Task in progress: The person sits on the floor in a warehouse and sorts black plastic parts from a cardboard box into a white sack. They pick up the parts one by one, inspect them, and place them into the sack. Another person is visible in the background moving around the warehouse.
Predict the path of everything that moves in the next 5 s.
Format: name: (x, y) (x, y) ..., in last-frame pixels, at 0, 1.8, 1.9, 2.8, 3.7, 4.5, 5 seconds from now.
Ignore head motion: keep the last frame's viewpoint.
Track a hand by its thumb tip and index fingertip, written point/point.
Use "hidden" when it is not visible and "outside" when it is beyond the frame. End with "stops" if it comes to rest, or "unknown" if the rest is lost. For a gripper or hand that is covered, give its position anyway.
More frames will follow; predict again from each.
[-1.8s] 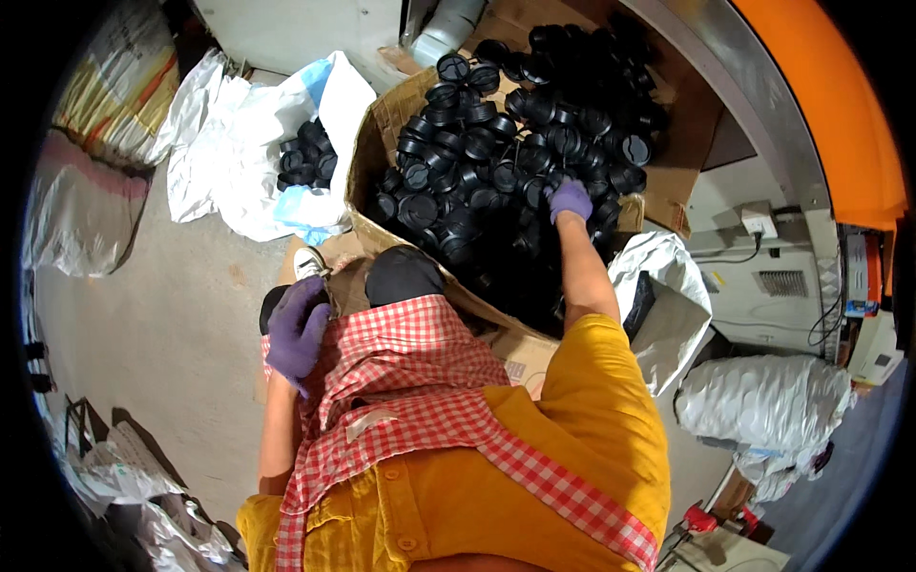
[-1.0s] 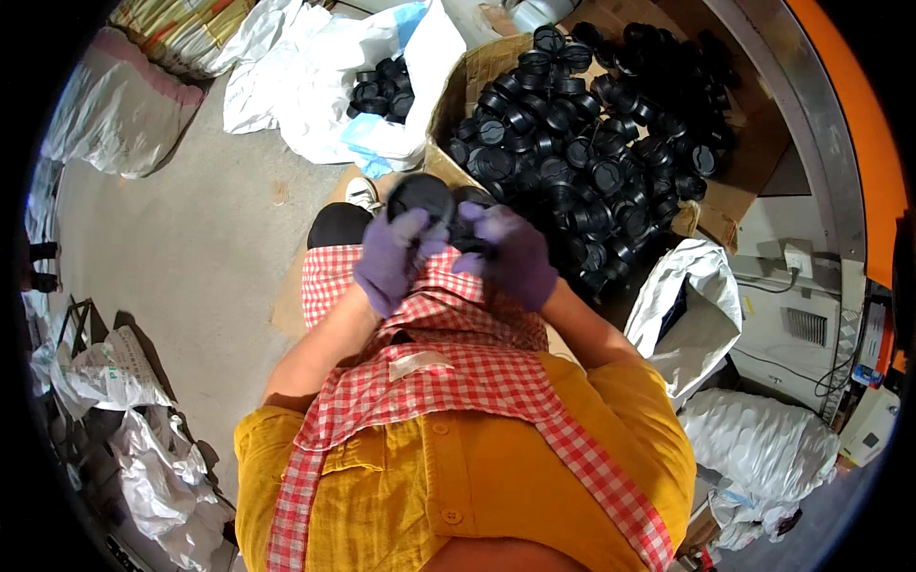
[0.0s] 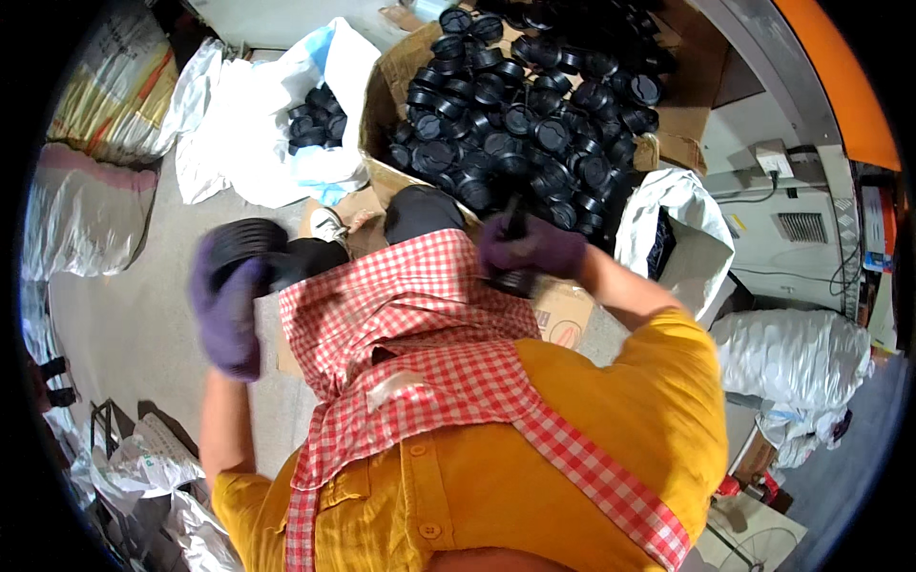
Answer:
black plastic cap: (246, 253) (410, 300) (406, 298) (454, 270) hidden hidden hidden
black plastic cap: (512, 272) (468, 264) (468, 269) (486, 273) hidden hidden hidden
left hand: (278, 267)/(286, 235) (403, 284)/(434, 283) (404, 289)/(432, 285) (469, 286)/(481, 225) (337, 157)/(308, 133) (376, 221)/(372, 203) (446, 176)/(418, 131)
right hand: (488, 268)/(481, 264) (455, 283)/(431, 249) (455, 290)/(432, 258) (478, 221)/(475, 214) (673, 224)/(681, 223) (574, 138)/(574, 134) (477, 164)/(470, 140)

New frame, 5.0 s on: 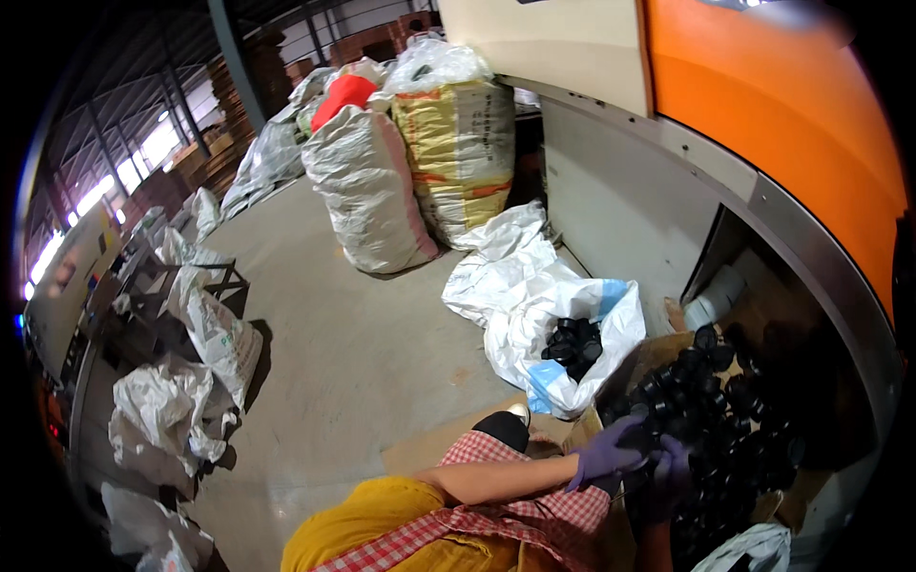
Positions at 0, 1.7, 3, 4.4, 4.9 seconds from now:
pair of black plastic caps: (658, 436) (611, 482) (623, 447) (530, 454) (581, 433)
left hand: (635, 456)/(642, 416) (593, 498)/(617, 468) (601, 443)/(612, 420) (527, 454)/(543, 451) (589, 447)/(600, 443)
right hand: (657, 461)/(665, 443) (653, 441)/(648, 430) (640, 473)/(649, 460) (600, 479)/(592, 489) (686, 479)/(694, 476)

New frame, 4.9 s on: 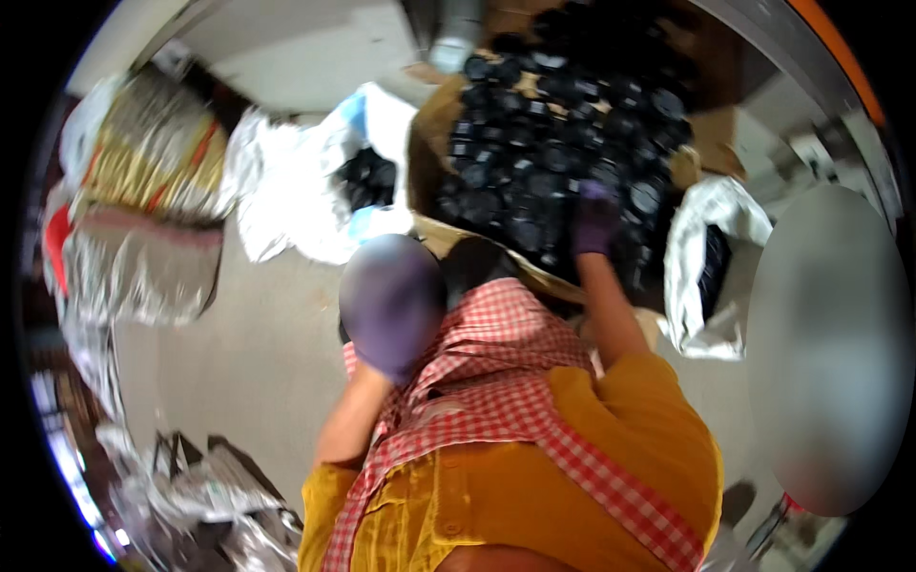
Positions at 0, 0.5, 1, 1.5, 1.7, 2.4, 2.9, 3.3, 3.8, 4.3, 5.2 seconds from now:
pair of black plastic caps: hidden hidden (520, 209) (447, 290) (480, 369) (478, 292) (362, 158) hidden hidden hidden hidden
pair of black plastic caps: hidden hidden hidden hidden hidden hidden hidden (547, 203) (452, 305) (456, 334) hidden
left hand: (417, 277)/(421, 265) (397, 215)/(372, 181) (483, 247)/(455, 192) (443, 299)/(449, 278) (447, 386)/(463, 376) (462, 318)/(480, 282) (387, 209)/(356, 162) (438, 274)/(427, 240) (444, 329)/(453, 304) (425, 327)/(440, 297) (427, 248)/(412, 202)
right hand: (571, 198)/(576, 188) (631, 191)/(639, 186) (543, 235)/(552, 232) (475, 306)/(462, 287) (521, 365)/(511, 365) (478, 242)/(472, 224) (553, 216)/(547, 202) (549, 197)/(553, 197) (480, 342)/(476, 323) (473, 305)/(462, 300) (552, 258)/(549, 252)

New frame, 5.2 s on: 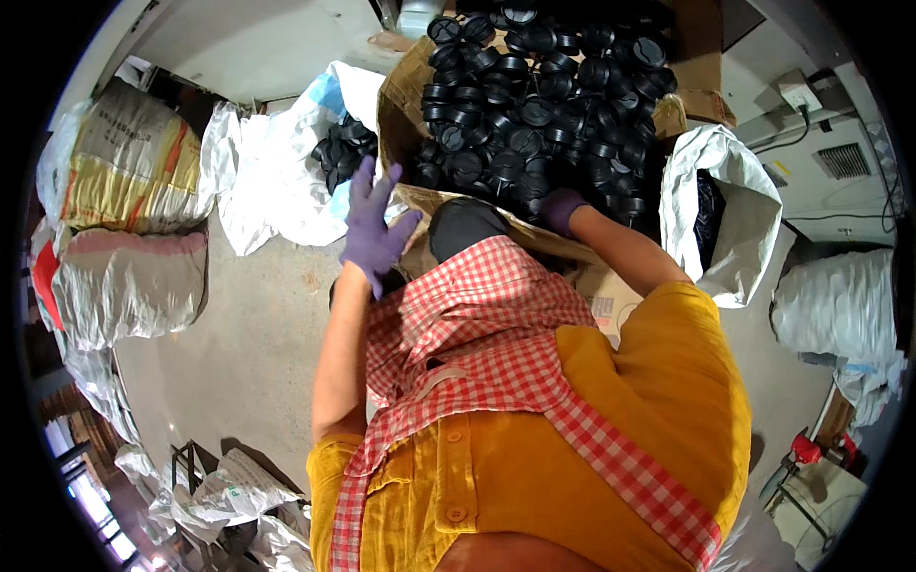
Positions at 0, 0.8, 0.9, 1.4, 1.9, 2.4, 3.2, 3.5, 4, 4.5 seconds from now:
pair of black plastic caps: hidden (468, 210) (430, 231) (441, 300) (443, 325) (219, 351) (431, 259) (340, 152) hidden hidden
left hand: (409, 217)/(387, 171) (429, 224)/(434, 195) (419, 248)/(429, 231) (427, 313)/(440, 273) (439, 332)/(445, 294) (253, 366)/(244, 337) (424, 265)/(430, 226) (382, 191)/(340, 147) (426, 256)/(417, 230) (428, 281)/(423, 254)
right hand: (542, 215)/(539, 208) (537, 197)/(530, 180) (511, 227)/(493, 197) (463, 299)/(455, 230) (479, 343)/(472, 317) (546, 303)/(542, 303) (524, 181)/(524, 176) (546, 201)/(547, 196) (577, 173)/(582, 165) (528, 166)/(526, 155)

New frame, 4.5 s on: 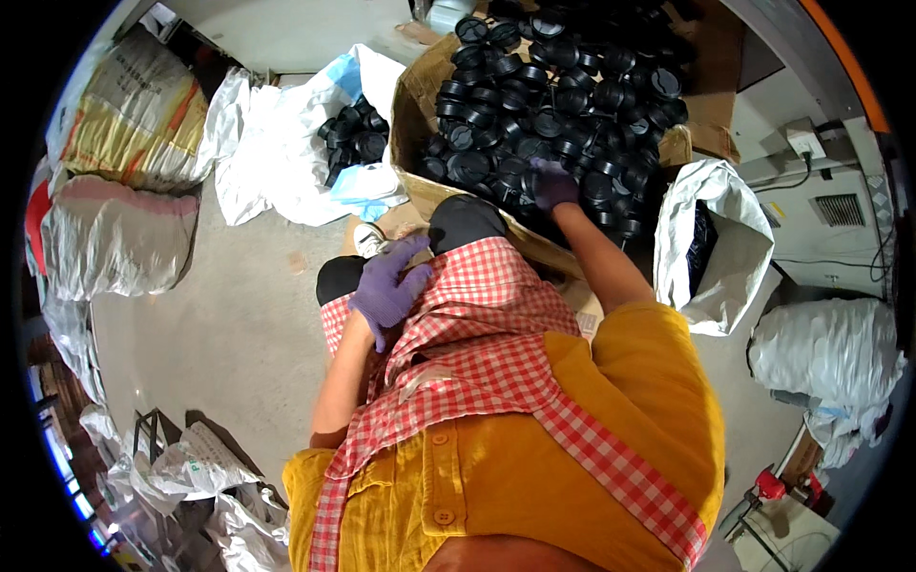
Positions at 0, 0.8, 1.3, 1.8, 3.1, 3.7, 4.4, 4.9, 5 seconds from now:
pair of black plastic caps: hidden hidden (510, 188) (465, 220) (455, 247) hidden hidden hidden hidden
white sack with blue patches: (308, 140) (308, 140) (308, 140) (308, 140) (308, 140) (315, 146) (327, 136) (314, 134) (310, 139)
left hand: (425, 270)/(423, 243) (436, 286)/(436, 257) (487, 215)/(470, 179) (424, 234)/(422, 207) (451, 263)/(448, 212) (349, 164)/(319, 159) (323, 190)/(318, 187) (337, 210)/(336, 202) (348, 209)/(347, 200)
right hand: (534, 176)/(534, 165) (561, 181)/(574, 174) (556, 198)/(558, 193) (704, 217)/(728, 215) (467, 195)/(459, 183) (460, 206)/(452, 199) (432, 202)/(423, 195) (654, 197)/(655, 193) (707, 224)/(722, 218)

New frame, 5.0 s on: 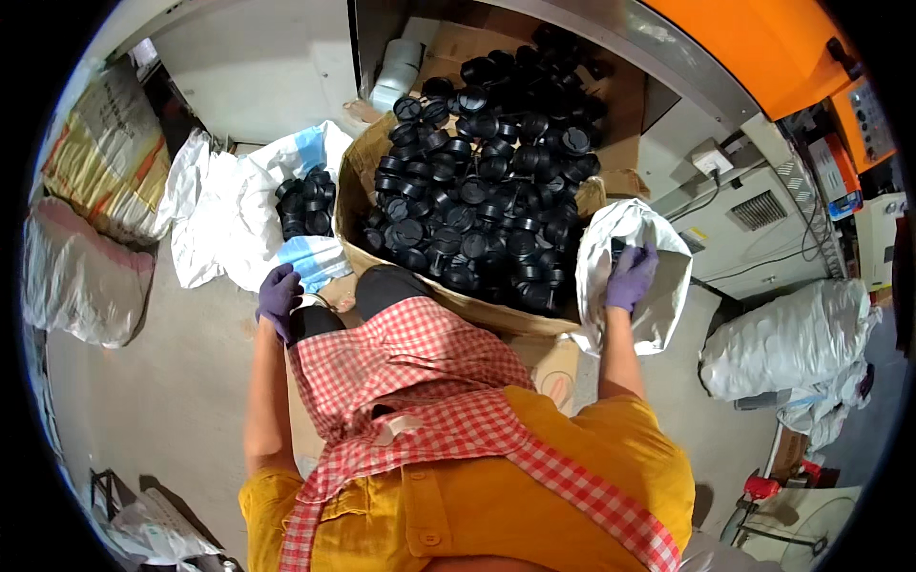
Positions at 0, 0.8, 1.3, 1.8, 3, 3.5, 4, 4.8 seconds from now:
pair of black plastic caps: hidden hidden (520, 173) (491, 185) (436, 352) (423, 302) (308, 185) hidden
left hand: (295, 274)/(295, 266) (349, 262)/(324, 246) (351, 260)/(333, 242) (361, 251)/(331, 235) (396, 365)/(415, 343) (428, 324)/(434, 295) (333, 221)/(303, 180) (386, 319)/(386, 303)
right hand: (624, 256)/(639, 248) (576, 130)/(605, 143) (516, 158)/(513, 160) (512, 179)/(519, 181) (466, 356)/(465, 351) (421, 260)/(412, 262) (461, 163)/(466, 150) (480, 143)/(498, 133)

